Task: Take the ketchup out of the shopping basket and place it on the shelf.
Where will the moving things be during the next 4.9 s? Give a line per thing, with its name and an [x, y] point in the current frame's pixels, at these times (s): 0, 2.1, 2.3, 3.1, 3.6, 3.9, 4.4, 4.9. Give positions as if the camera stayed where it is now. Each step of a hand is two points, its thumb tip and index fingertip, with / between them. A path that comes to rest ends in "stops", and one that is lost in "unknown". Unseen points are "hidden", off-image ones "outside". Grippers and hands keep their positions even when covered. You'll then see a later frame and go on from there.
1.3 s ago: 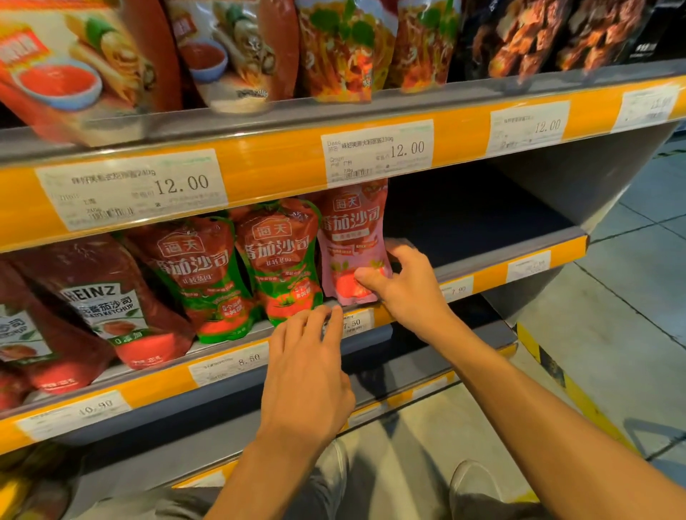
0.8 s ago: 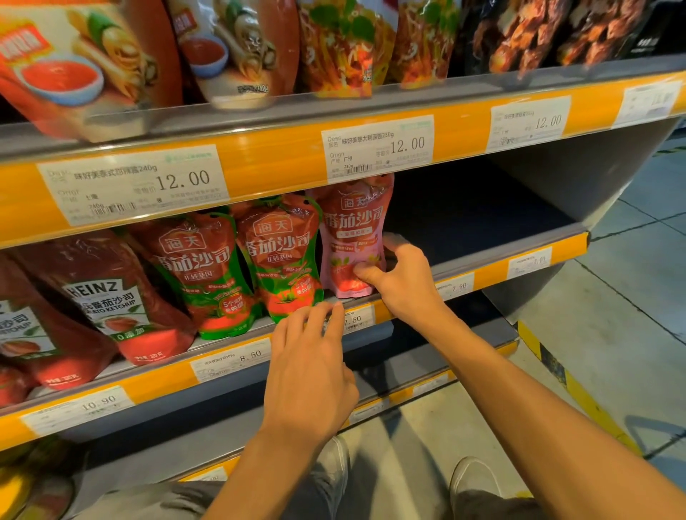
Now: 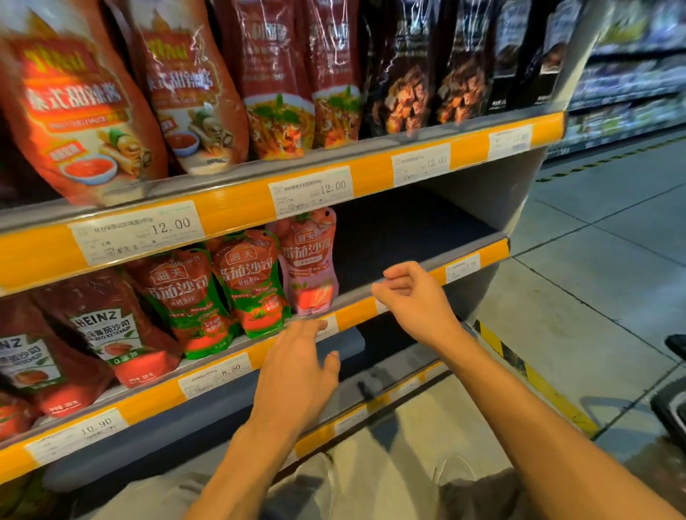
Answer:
pink ketchup pouch with green cap: hidden hidden outside outside outside outside [430, 274] [378, 229]
pink ketchup pouch with green cap: hidden hidden outside outside outside [539, 298] [345, 319] [315, 309]

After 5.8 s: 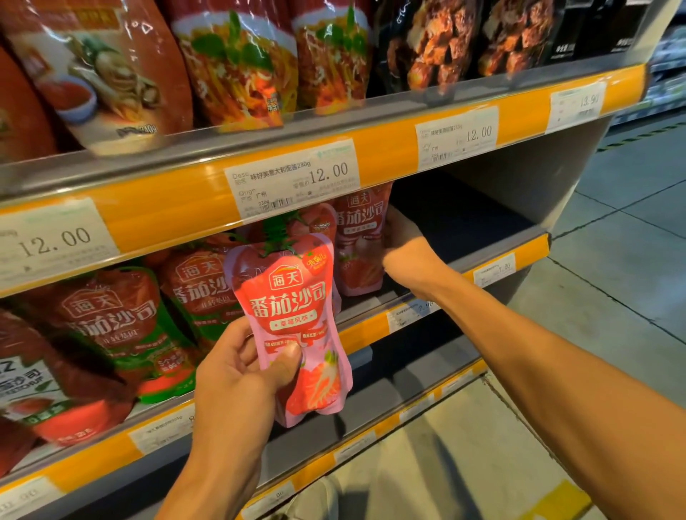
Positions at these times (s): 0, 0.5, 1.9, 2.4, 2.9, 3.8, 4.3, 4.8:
pink ketchup pouch with green cap: [361, 234] [363, 218] hidden hidden hidden hidden hidden hidden
pink ketchup pouch with green cap: [294, 325] [331, 320] [361, 247] [362, 245] [366, 237] stops
left hand: [296, 348]/[286, 317] [338, 340]/[329, 313] [343, 364]/[339, 323] [345, 370]/[342, 328] [352, 363]/[343, 326] outside outside outside
right hand: [350, 242]/[358, 214] [373, 238]/[389, 220] [370, 268]/[368, 253] [366, 267]/[369, 248] [389, 274]/[401, 252] outside outside outside

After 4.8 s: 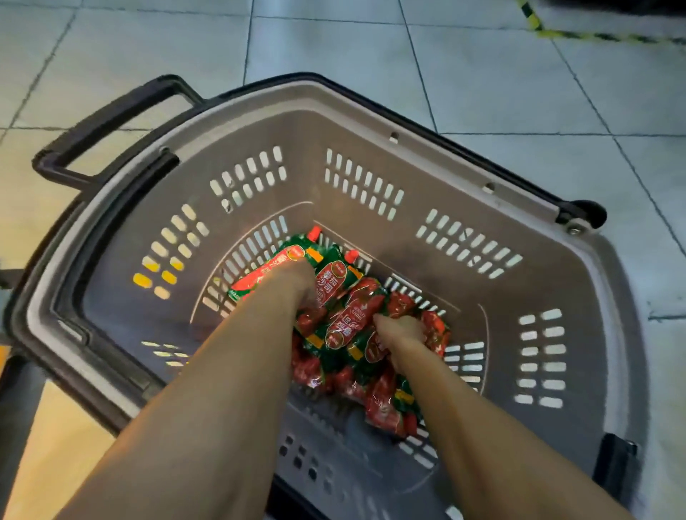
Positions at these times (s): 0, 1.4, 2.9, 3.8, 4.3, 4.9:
green ketchup pouch with red cap: [394, 319] [385, 295] hidden hidden hidden hidden
green ketchup pouch with red cap: [325, 289] [314, 267] hidden hidden hidden hidden
left hand: [314, 308]/[302, 288] [303, 280]/[294, 272] unknown
right hand: [371, 314]/[395, 328] [378, 289]/[375, 263] unknown

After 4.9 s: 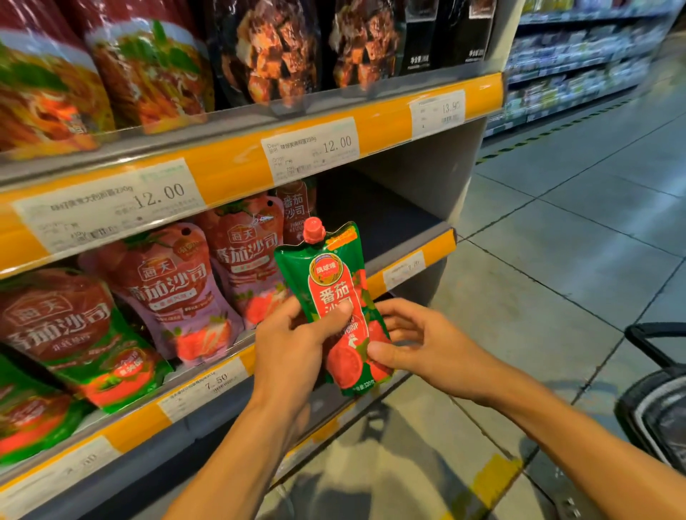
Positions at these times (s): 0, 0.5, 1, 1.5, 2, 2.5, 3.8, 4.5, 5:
green ketchup pouch with red cap: [336, 309] [390, 240] [330, 211] [313, 203] [308, 201] [313, 207] stops
green ketchup pouch with red cap: hidden hidden hidden hidden hidden hidden [669, 498] outside outside
left hand: [351, 305]/[345, 291] [330, 338]/[323, 297] [319, 367]/[320, 333] [325, 371]/[322, 326] [339, 341]/[328, 289] [429, 334]/[418, 307] [650, 502]/[636, 475] outside outside
right hand: [363, 347]/[360, 315] [390, 274]/[393, 258] [340, 238]/[348, 219] [320, 222]/[325, 199] [324, 219]/[337, 196] [510, 310]/[526, 306] outside outside outside

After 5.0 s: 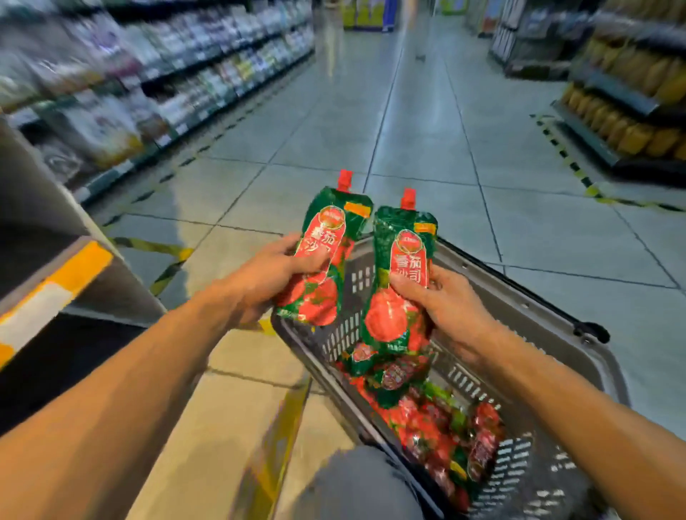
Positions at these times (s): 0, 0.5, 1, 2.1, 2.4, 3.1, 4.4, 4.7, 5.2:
green ketchup pouch with red cap: [401, 281] [24, 346] outside outside outside outside stops
green ketchup pouch with red cap: [320, 257] outside outside outside outside outside outside outside outside
left hand: [329, 259]/[330, 255] outside outside outside outside outside outside outside outside
right hand: [390, 282]/[388, 277] [86, 331]/[81, 326] outside outside outside outside outside outside outside

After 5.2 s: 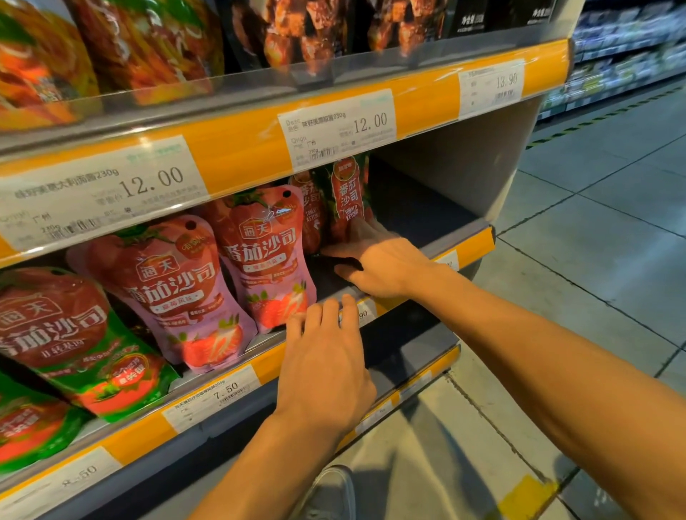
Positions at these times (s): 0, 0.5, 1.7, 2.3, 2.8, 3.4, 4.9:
green ketchup pouch with red cap: hidden hidden outside outside outside outside [349, 387]
green ketchup pouch with red cap: hidden hidden outside outside outside outside [392, 342]
left hand: [369, 353]/[353, 280] [356, 351]/[352, 283] outside outside outside outside [370, 324]/[376, 328]
right hand: [337, 266]/[319, 245] [332, 257]/[307, 239] outside outside outside outside [386, 329]/[447, 321]

